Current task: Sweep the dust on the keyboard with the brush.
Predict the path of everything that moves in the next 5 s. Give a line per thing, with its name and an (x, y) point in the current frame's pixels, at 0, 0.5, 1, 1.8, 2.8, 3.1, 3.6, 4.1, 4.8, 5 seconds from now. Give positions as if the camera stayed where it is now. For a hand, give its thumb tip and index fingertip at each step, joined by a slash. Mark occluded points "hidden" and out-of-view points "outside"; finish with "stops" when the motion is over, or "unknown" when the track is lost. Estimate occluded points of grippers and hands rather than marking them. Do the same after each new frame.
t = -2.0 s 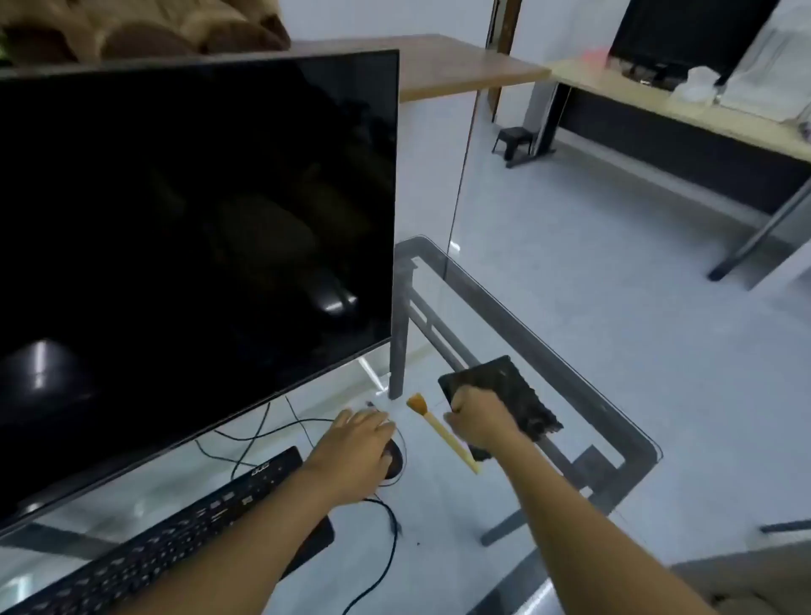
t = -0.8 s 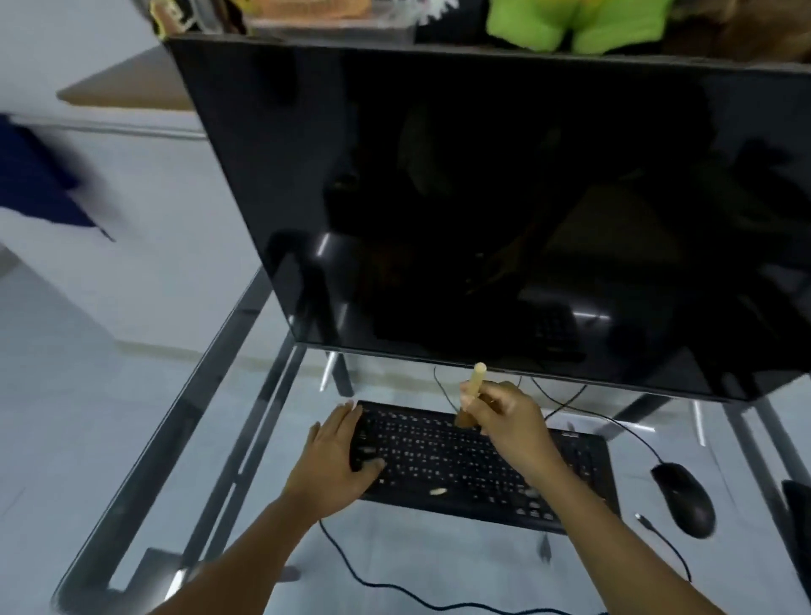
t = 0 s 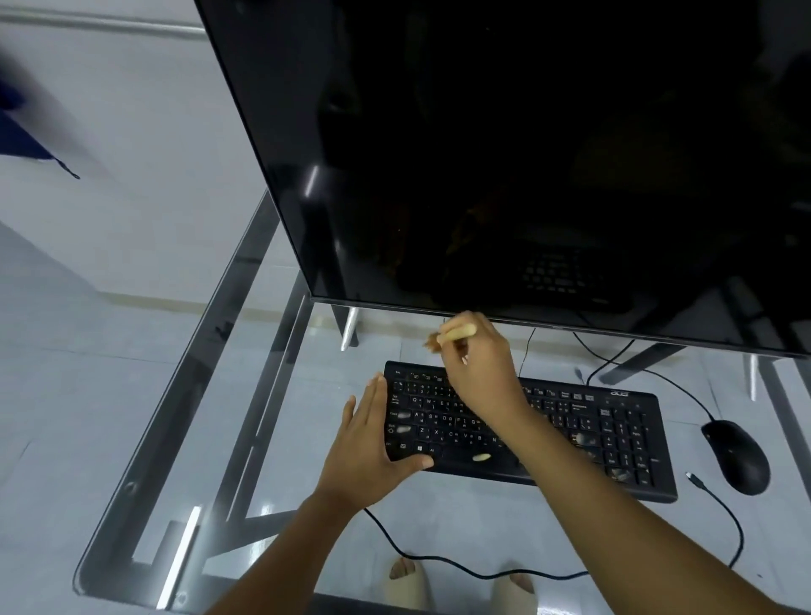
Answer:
yellow-handled dusting brush: (450, 336) (479, 357) (470, 399) (503, 376) (567, 384) (576, 396) (586, 392) (617, 388) (701, 397) (709, 403)
left hand: (436, 453)/(385, 370) (432, 454)/(384, 371) (428, 451)/(395, 375) (447, 451)/(437, 398) (489, 441)/(468, 383) (499, 442)/(471, 392) (511, 448)/(484, 394) (538, 441)/(517, 388) (584, 434)/(559, 381) (585, 430)/(560, 381)
right hand: (441, 336)/(437, 340) (471, 361)/(467, 360) (466, 393)/(461, 392) (496, 373)/(489, 371) (560, 382)/(555, 381) (576, 391)/(568, 391) (582, 390)/(573, 391) (617, 382)/(607, 384) (697, 394)/(686, 396) (704, 400)/(691, 407)

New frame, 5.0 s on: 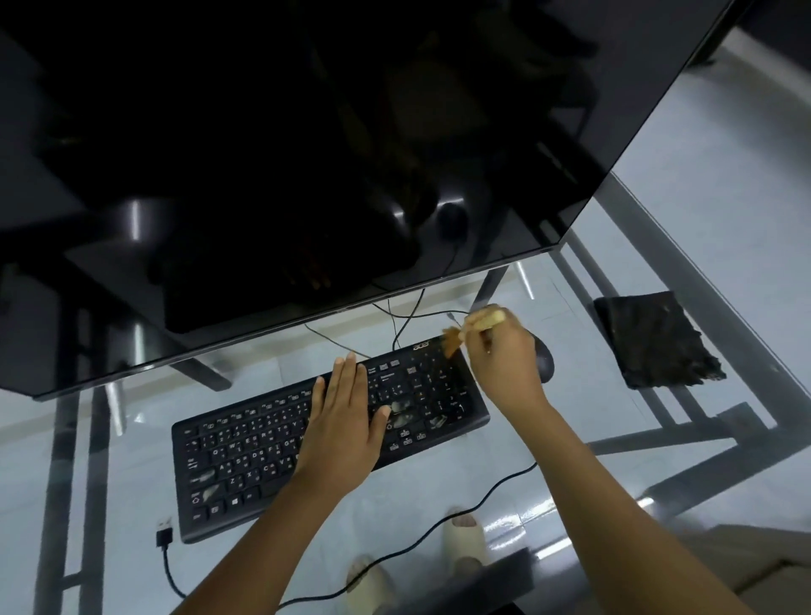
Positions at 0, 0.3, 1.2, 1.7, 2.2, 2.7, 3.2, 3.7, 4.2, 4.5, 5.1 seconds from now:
yellow-handled dusting brush: (473, 328) (485, 345) (431, 328) (376, 347) (353, 376) (275, 397) (242, 441) (248, 391) (169, 404) (168, 439) (229, 393)
left hand: (385, 402)/(360, 361) (396, 395)/(375, 354) (371, 432)/(333, 378) (336, 457)/(285, 394) (274, 480)/(218, 430) (250, 512)/(176, 460) (241, 517)/(168, 472) (244, 516)/(161, 470) (245, 511)/(156, 470) (243, 513)/(136, 477) (239, 512)/(160, 464)
right hand: (468, 328)/(461, 339) (482, 344)/(477, 349) (426, 327)/(420, 331) (372, 348)/(365, 354) (349, 375)/(343, 380) (271, 393)/(266, 398) (230, 432)/(236, 433) (233, 385)/(238, 388) (162, 402)/(163, 406) (166, 428)/(162, 428) (233, 392)/(224, 392)

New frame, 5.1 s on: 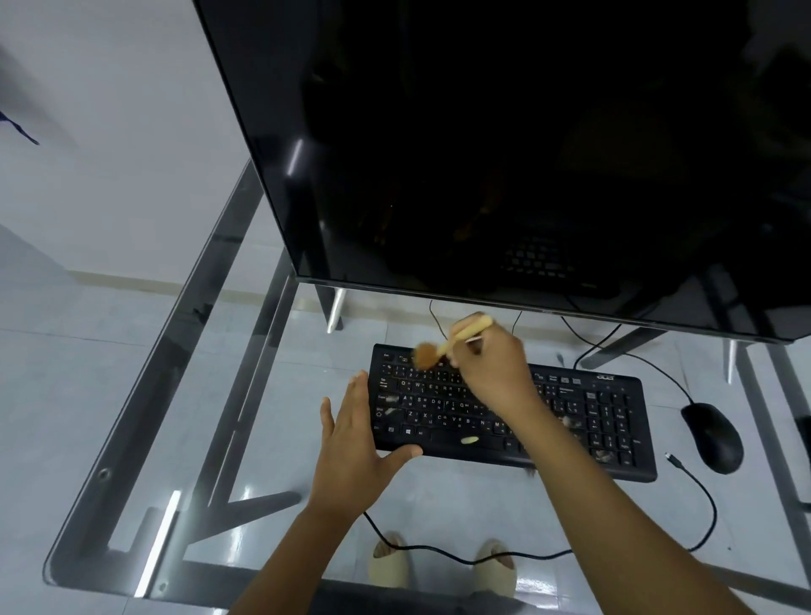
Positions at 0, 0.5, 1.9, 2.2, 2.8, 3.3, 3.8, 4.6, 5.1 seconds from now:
yellow-handled dusting brush: (452, 341) (462, 363) (499, 393) (504, 385) (554, 361) (570, 367) (587, 387) (629, 363) (663, 370)
left hand: (424, 443)/(369, 372) (424, 444)/(370, 374) (442, 461)/(445, 433) (442, 462)/(444, 432) (469, 438)/(454, 397) (460, 402)/(459, 370) (463, 398)/(460, 369) (539, 437)/(526, 387) (559, 446)/(537, 395)
right hand: (455, 342)/(449, 339) (463, 358)/(461, 354) (510, 383)/(508, 378) (512, 378)/(510, 372) (553, 361)/(549, 356) (568, 368)/(565, 363) (585, 384)/(584, 380) (631, 364)/(628, 359) (663, 370)/(661, 365)

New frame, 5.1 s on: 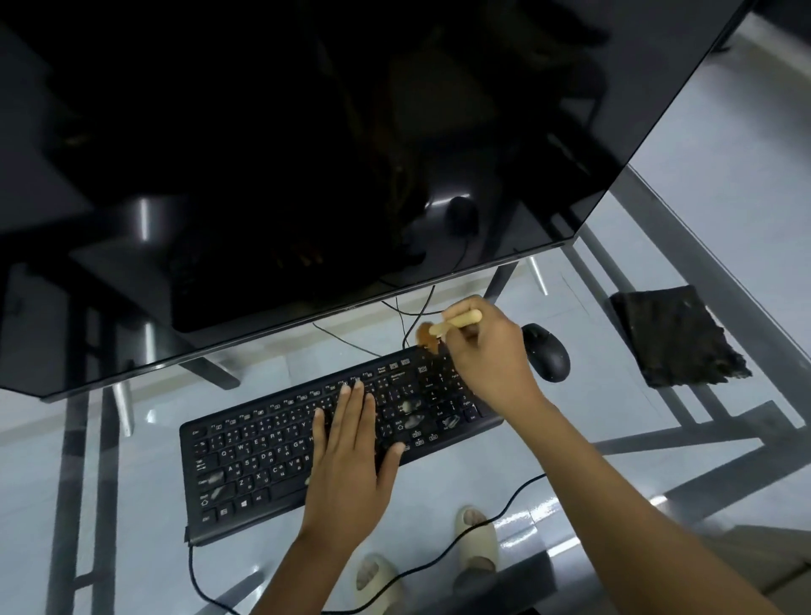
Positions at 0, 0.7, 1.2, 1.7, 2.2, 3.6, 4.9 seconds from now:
yellow-handled dusting brush: (449, 326) (480, 346) (497, 361) (423, 355) (345, 383) (237, 403) (192, 419)
left hand: (398, 439)/(368, 395) (395, 405)/(368, 370) (394, 402)/(366, 369) (332, 419)/(298, 387) (253, 487)/(206, 461) (257, 516)/(152, 478) (256, 515)/(189, 481)
right hand: (449, 326)/(445, 322) (486, 333)/(488, 333) (497, 345)/(495, 350) (427, 335)/(424, 343) (344, 365)/(345, 369) (237, 396)/(223, 406) (202, 405)/(193, 408)

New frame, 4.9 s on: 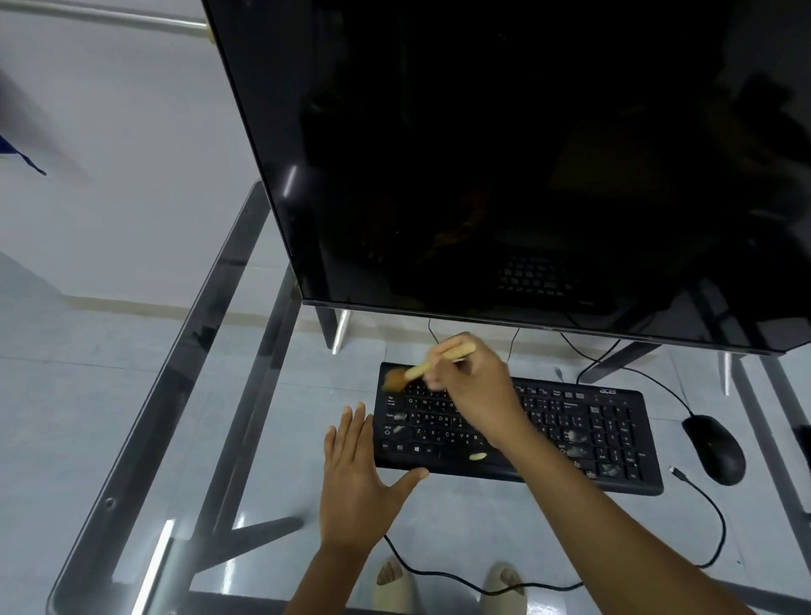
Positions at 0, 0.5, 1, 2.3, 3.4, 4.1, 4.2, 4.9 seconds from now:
yellow-handled dusting brush: (428, 365) (431, 381) (443, 388) (495, 367) (544, 365) (559, 445) (600, 410) (634, 406)
left hand: (427, 466)/(373, 412) (428, 465)/(374, 413) (427, 467)/(373, 413) (426, 467)/(373, 413) (496, 476)/(460, 412) (527, 470)/(484, 398) (533, 474)/(491, 401) (575, 457)/(540, 398)
right hand: (439, 358)/(433, 357) (443, 367)/(439, 368) (448, 379)/(441, 383) (496, 358)/(491, 361) (543, 355)/(543, 363) (561, 423)/(561, 430) (599, 405)/(596, 405) (645, 393)/(638, 396)

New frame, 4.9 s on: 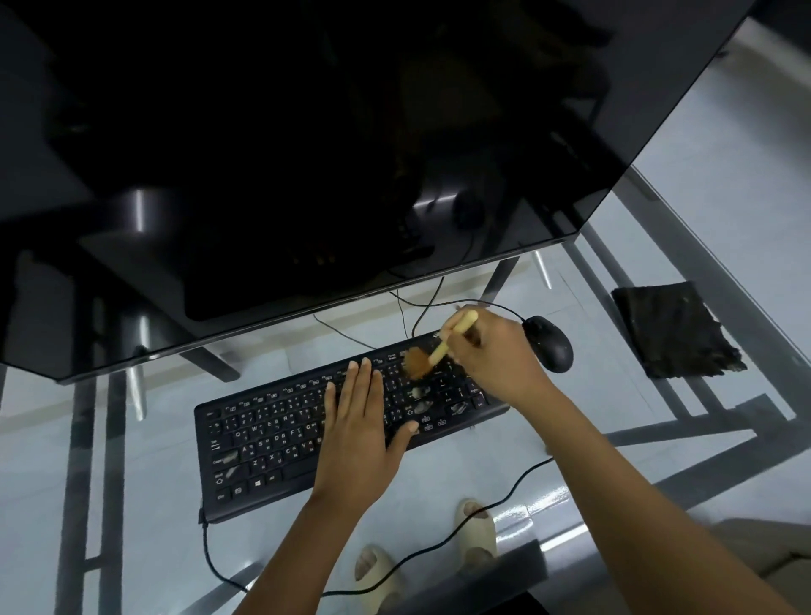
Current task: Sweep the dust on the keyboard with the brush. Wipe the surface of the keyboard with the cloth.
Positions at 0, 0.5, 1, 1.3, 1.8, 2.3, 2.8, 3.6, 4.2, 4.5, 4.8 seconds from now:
yellow-handled dusting brush: (442, 346) (482, 362) (526, 335) (572, 347) (621, 361) (619, 353) stops
black cleaning cloth: (674, 331) (674, 331) (674, 331) (674, 331) (674, 331) (661, 326) (666, 325) (337, 431) (357, 418) (329, 437) (302, 454)
left hand: (414, 416)/(375, 369) (419, 413)/(374, 369) (436, 398)/(389, 360) (560, 354)/(518, 312) (662, 312)/(614, 283) (649, 307)/(612, 283) (669, 298)/(653, 296) (284, 429)/(269, 442) (251, 519)/(187, 411) (248, 517)/(188, 413) (239, 516)/(186, 412)
right hand: (450, 329)/(445, 334) (489, 335)/(490, 342) (534, 332)/(538, 333) (602, 354)/(598, 348) (612, 350)/(615, 354) (695, 304)/(702, 299) (705, 304)/(708, 304) (359, 399)/(339, 368) (267, 454)/(264, 420) (247, 487)/(223, 455) (189, 490)/(210, 476)

